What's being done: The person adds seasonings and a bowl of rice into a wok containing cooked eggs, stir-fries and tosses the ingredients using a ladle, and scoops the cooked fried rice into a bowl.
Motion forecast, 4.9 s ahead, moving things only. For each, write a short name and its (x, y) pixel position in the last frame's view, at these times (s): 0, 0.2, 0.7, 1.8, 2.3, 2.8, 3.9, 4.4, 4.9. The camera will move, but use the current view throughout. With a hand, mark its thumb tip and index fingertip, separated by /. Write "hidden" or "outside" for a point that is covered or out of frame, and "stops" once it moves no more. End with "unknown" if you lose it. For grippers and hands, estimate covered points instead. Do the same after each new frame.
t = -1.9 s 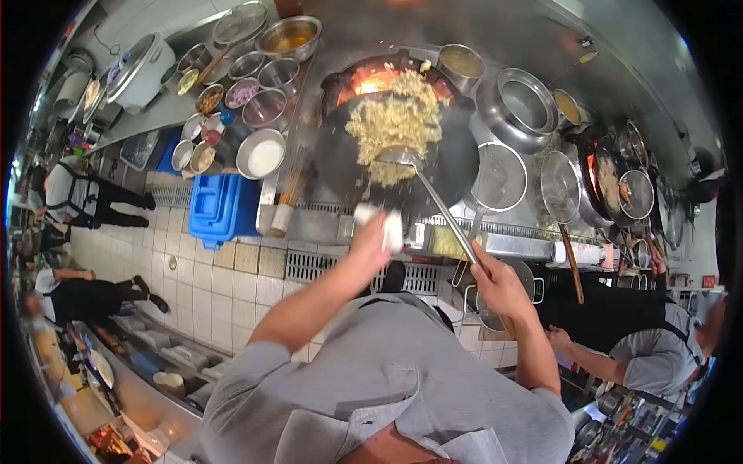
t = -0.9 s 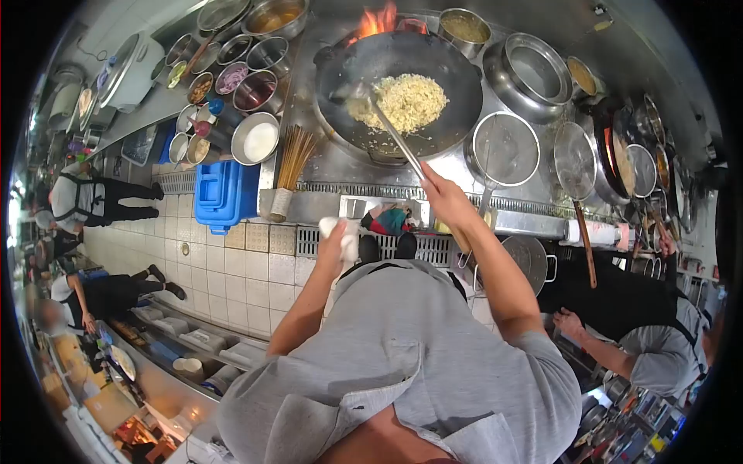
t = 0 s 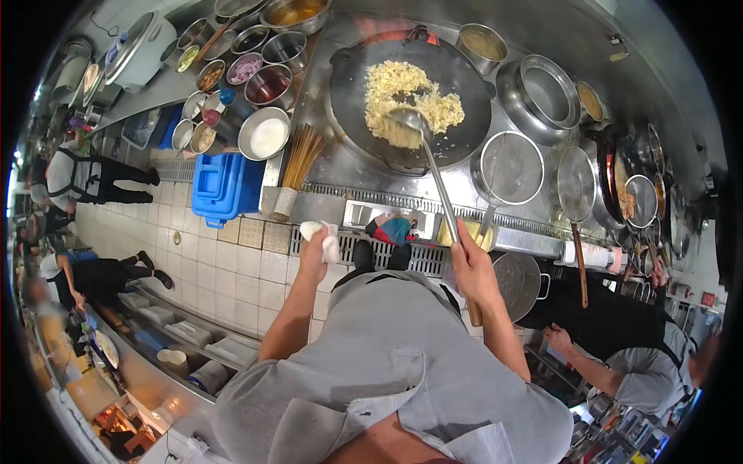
black wok: (410, 101) (410, 101) (410, 101) (410, 101) (410, 101) (410, 101) (416, 104) (416, 121) (415, 119)
steel ladle with wooden handle: (440, 186) (439, 153) (437, 175) (482, 152) (469, 180) (447, 180) (478, 187) (450, 161) (446, 159)
white cloth: (324, 239) (335, 235) (318, 218) (318, 219) (317, 218) (336, 214) (400, 171) (390, 203) (393, 210)
left hand: (324, 227)/(327, 225) (336, 227)/(335, 223) (323, 212)/(310, 210) (324, 211)/(313, 207) (323, 210)/(313, 207) (330, 194)/(341, 194) (398, 155)/(405, 157) (389, 194)/(396, 196) (394, 202)/(400, 202)
right hand: (453, 236)/(459, 215) (449, 190)/(455, 174) (452, 225)/(456, 206) (513, 203)/(505, 177) (485, 226)/(486, 199) (476, 222)/(472, 198) (487, 241)/(492, 222) (470, 218)/(474, 196) (464, 221)/(470, 198)

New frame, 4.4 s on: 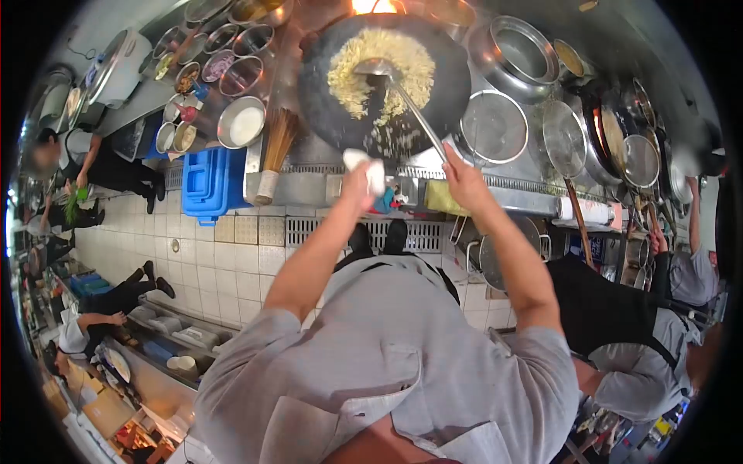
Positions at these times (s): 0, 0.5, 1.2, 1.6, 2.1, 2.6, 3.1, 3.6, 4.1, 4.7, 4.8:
black wok: (384, 87) (384, 86) (382, 100) (383, 75) (383, 75) (383, 75) (383, 75) (381, 70) (384, 80) (385, 102) (380, 113)
steel ladle with wooden handle: (420, 118) (416, 116) (455, 134) (409, 90) (478, 135) (404, 131) (403, 130) (407, 126) (423, 130) (417, 112) (444, 127)
white cloth: (369, 172) (372, 178) (376, 183) (359, 192) (317, 242) (317, 223) (315, 221) (375, 140) (372, 159) (369, 199) (372, 208)
left hand: (367, 163)/(374, 164) (373, 170)/(379, 169) (372, 167)/(381, 167) (352, 168)/(367, 174) (308, 225)/(320, 229) (308, 207)/(320, 210) (303, 203)/(318, 207) (366, 117)/(381, 129) (373, 149)/(378, 148) (372, 180)/(375, 175) (371, 182)/(376, 173)
right hand: (449, 172)/(451, 151) (443, 177)/(446, 153) (490, 202)/(491, 177) (419, 111)/(416, 100) (529, 180)/(517, 159) (438, 174)/(434, 150) (433, 174)/(433, 150) (423, 164)/(427, 144) (450, 180)/(451, 155) (443, 175)/(446, 149) (466, 196)/(472, 163)

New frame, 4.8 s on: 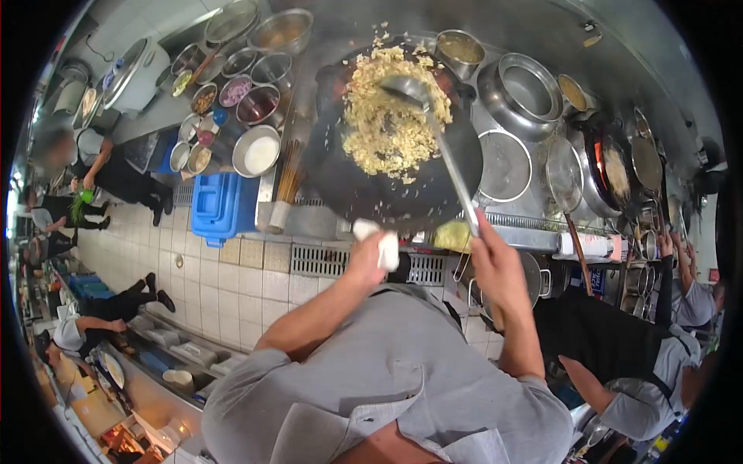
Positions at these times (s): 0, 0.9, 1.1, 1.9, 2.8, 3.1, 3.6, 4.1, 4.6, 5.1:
black wok: (392, 153) (389, 110) (389, 110) (389, 110) (392, 106) (393, 108) (394, 122) (395, 142) (394, 136) (396, 136)
steel ladle with wooden handle: (454, 174) (449, 163) (437, 125) (420, 127) (452, 122) (456, 157) (437, 188) (451, 231) (435, 182) (434, 154)
white cloth: (382, 245) (380, 281) (418, 262) (391, 273) (387, 180) (386, 178) (387, 196) (384, 223) (380, 230) (378, 234)
left hand: (382, 220)/(387, 212) (390, 287)/(384, 272) (417, 271)/(422, 257) (395, 280)/(389, 269) (375, 157)/(391, 171) (383, 157)/(391, 166) (383, 185)/(391, 185) (383, 199)/(392, 197) (379, 218)/(385, 216) (378, 215)/(384, 212)
right hand: (472, 239)/(478, 208) (467, 213)/(470, 192) (447, 152)/(448, 145) (447, 170)/(446, 155) (478, 166)/(478, 149) (474, 203)/(476, 187) (475, 230)/(473, 213) (490, 283)/(486, 253) (463, 244)/(463, 218) (459, 216)/(459, 190)

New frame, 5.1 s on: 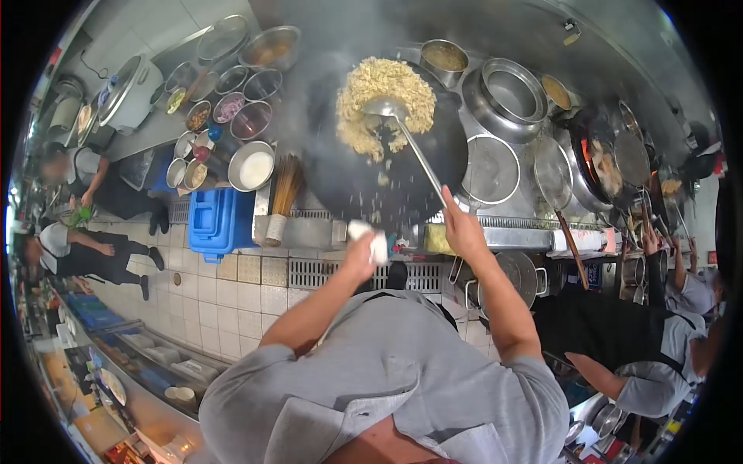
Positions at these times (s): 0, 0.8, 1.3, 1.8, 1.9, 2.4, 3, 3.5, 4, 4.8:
black wok: (385, 145) (394, 126) (394, 126) (386, 154) (386, 144) (384, 131) (380, 124) stops
steel ladle with wooden handle: (423, 160) (401, 171) (450, 144) (438, 219) (435, 208) (427, 207) (414, 160) (411, 158) (423, 153) (421, 155)
white cloth: (373, 241) (333, 289) (361, 219) (377, 225) (377, 205) (380, 202) (370, 194) (313, 233) stops
left hand: (372, 223)/(378, 220) (326, 268)/(338, 273) (343, 198)/(365, 206) (376, 196)/(382, 196) (375, 193)/(381, 193) (377, 192)/(384, 192) (363, 177)/(375, 185) (319, 226)/(304, 222) stops
right hand: (450, 218)/(449, 193) (435, 207)/(429, 187) (486, 185)/(477, 162) (474, 265)/(470, 241) (471, 249)/(467, 225) (460, 248)/(457, 222) (434, 216)/(427, 198) (414, 189)/(424, 174) (426, 184)/(435, 169) (440, 195)/(441, 177)

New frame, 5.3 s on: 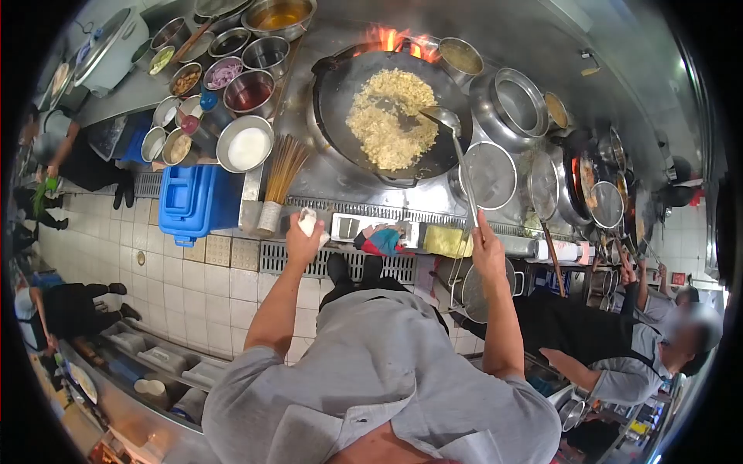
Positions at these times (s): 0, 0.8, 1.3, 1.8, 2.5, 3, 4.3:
black wok: (395, 115) (395, 115) (395, 115) (395, 116) (394, 113) (396, 153) (392, 116)
steel ladle with wooden handle: (466, 180) (426, 167) (473, 143) (452, 157) (468, 176) (484, 252) (477, 200)
white cloth: (310, 225) (338, 260) (392, 197) (397, 187) (393, 184) (403, 230) (390, 183)
left hand: (320, 222)/(304, 215) (339, 249)/(334, 243) (374, 173)/(395, 182) (392, 161)/(399, 171) (391, 167)/(399, 168) (400, 197)/(411, 197) (387, 167)/(393, 167)
right hand: (476, 232)/(481, 214) (456, 207)/(452, 185) (502, 187)/(497, 165) (483, 201)/(478, 179) (476, 224)/(480, 206) (522, 289)/(514, 270) (513, 243)/(506, 219)

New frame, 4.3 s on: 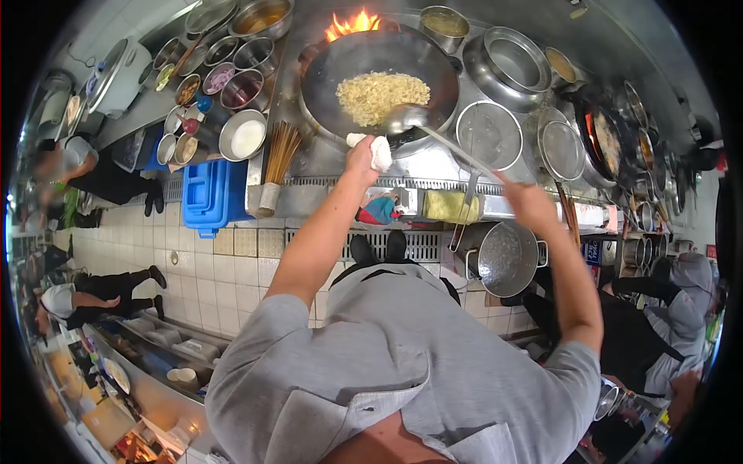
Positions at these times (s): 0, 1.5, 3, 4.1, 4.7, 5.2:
black wok: (380, 89) (380, 112) (389, 89) (395, 100) (395, 105) (369, 118)
steel ladle with wooden handle: (461, 153) (467, 126) (448, 152) (399, 171) (409, 175) (340, 192)
white cloth: (376, 151) (368, 188) (362, 192) (357, 191) (335, 187) (301, 165)
left hand: (371, 135)/(377, 135) (368, 172)/(371, 169) (370, 187)/(350, 177) (356, 177)/(362, 177) (338, 171)/(342, 172) (308, 155)/(313, 160)
right hand: (509, 197)/(496, 170) (477, 177)/(481, 156) (471, 173)/(470, 183) (415, 244)/(418, 228) (422, 223)/(395, 239) (314, 204)/(324, 222)

